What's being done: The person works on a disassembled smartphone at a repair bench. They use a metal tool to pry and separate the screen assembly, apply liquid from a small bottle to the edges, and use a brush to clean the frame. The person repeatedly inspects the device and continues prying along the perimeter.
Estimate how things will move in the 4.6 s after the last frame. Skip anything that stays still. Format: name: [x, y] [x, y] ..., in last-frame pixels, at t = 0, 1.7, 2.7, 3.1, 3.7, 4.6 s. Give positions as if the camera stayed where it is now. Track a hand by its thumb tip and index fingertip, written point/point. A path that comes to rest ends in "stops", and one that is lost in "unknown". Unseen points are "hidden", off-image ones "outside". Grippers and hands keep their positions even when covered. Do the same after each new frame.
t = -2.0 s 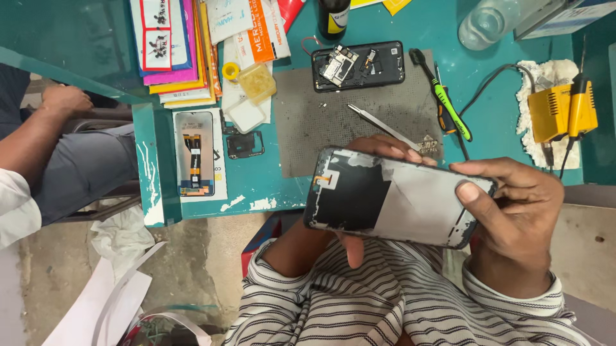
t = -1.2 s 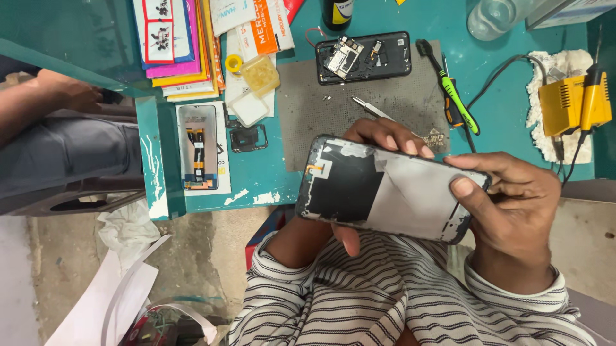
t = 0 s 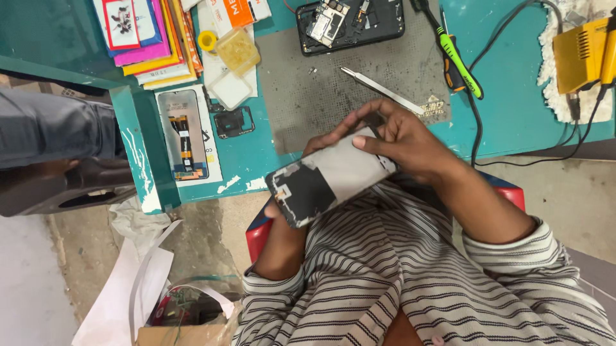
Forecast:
grey and black phone frame: [332, 177] [245, 154] [248, 151] [252, 144] [252, 142] [257, 144]
small brown bottle: hidden hidden [370, 100] [370, 127] [345, 182] [344, 157]
left hand: [260, 211]/[333, 133] [253, 219]/[220, 123] [281, 224]/[216, 127] [288, 215]/[221, 123] [292, 214]/[223, 124] [288, 223]/[228, 127]

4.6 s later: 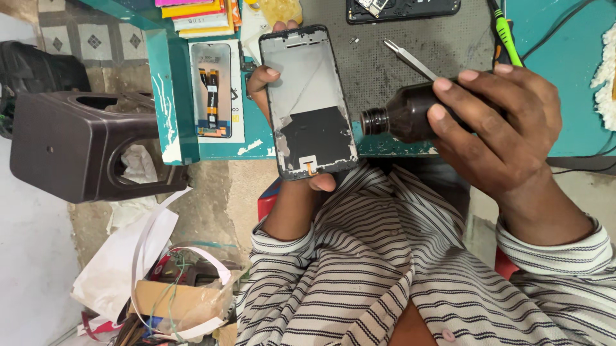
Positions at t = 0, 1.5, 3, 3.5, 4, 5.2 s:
grey and black phone frame: [308, 103] [327, 118] [332, 141] [351, 96] [348, 93] [343, 93]
small brown bottle: [418, 112] [426, 91] hidden hidden hidden hidden
metal tweezers: [413, 62] [413, 62] [413, 62] [413, 62] [413, 62] [463, 40]
left hand: [326, 184]/[282, 82] [332, 213]/[303, 96] [309, 123]/[313, 56] [390, 146]/[348, 75] [388, 142]/[346, 75] [384, 140]/[337, 78]
right hand: [436, 116]/[432, 111] [448, 101]/[440, 92] unknown

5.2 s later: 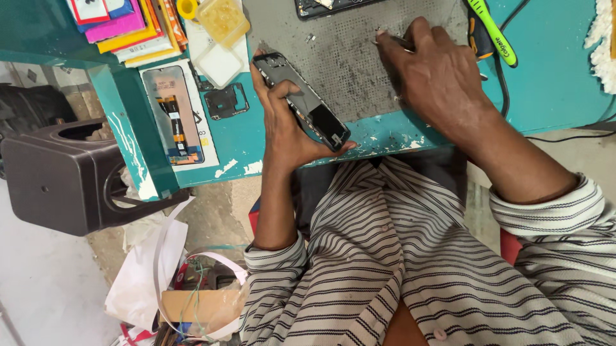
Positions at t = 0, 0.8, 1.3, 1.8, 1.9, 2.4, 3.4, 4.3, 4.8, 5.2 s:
metal tweezers: [402, 43] [408, 76] [369, 90] [361, 90] [361, 90] [361, 91] [355, 87] [352, 85] [353, 87] [359, 99]
left hand: [354, 141]/[292, 88] [354, 142]/[291, 85] [355, 148]/[285, 67] [358, 150]/[270, 52] [358, 150]/[270, 52] [357, 151]/[271, 52] [359, 151]/[273, 51] stops
right hand: [400, 65]/[383, 34] [410, 92]/[404, 62] [370, 110]/[358, 97] [353, 109]/[340, 94] [353, 109]/[340, 95] [352, 108]/[340, 96] [349, 106]/[336, 90] [339, 100]/[333, 85] [343, 106]/[332, 87] [347, 118]/[340, 98]

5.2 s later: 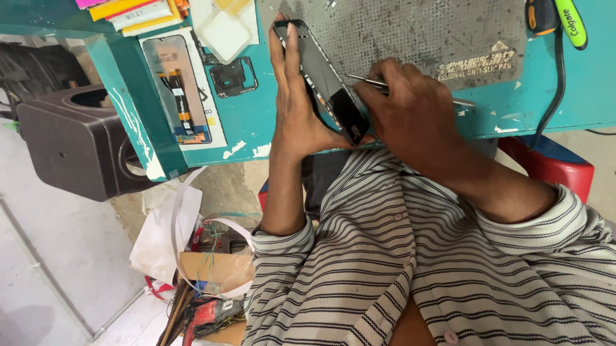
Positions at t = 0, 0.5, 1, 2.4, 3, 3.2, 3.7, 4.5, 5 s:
metal tweezers: [380, 85] [393, 72] [339, 4] [324, 12] [335, 10] [340, 12] [340, 10] [340, 11] [341, 15]
left hand: [376, 141]/[287, 32] [375, 141]/[286, 32] [375, 140]/[286, 34] [377, 140]/[291, 32] [376, 142]/[290, 32] [377, 142]/[290, 28] [376, 140]/[291, 24] stops
right hand: [365, 106]/[358, 82] [369, 88]/[363, 74] [339, 29]/[331, 20] [333, 30]/[325, 22] [342, 29]/[335, 20] [342, 29]/[332, 20] [344, 29]/[332, 15] [346, 31]/[331, 17] [344, 33]/[335, 23]

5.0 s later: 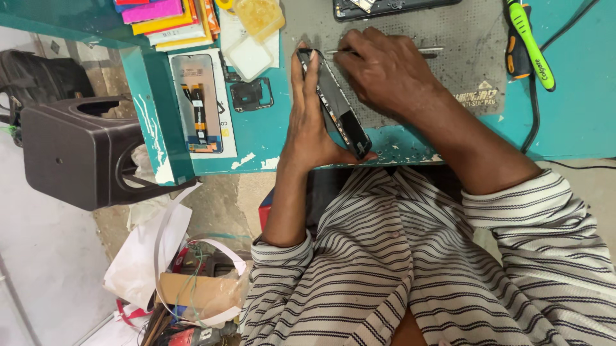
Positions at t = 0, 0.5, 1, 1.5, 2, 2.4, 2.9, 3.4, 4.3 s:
metal tweezers: [348, 52] [351, 59] [353, 63] [360, 77] [370, 97] [388, 94] [415, 75] [409, 72] [409, 74]
left hand: [374, 159]/[308, 52] [376, 160]/[309, 53] [376, 161]/[309, 53] [376, 160]/[308, 53] [377, 162]/[309, 56] [375, 158]/[312, 52] [378, 149]/[315, 45] stops
right hand: [350, 67]/[343, 58] [354, 74]/[346, 62] [357, 79]/[349, 68] [359, 91]/[352, 80] [369, 114]/[361, 99] [389, 113]/[381, 100] [407, 91]/[400, 76] [403, 90]/[397, 77] [402, 92]/[396, 77]

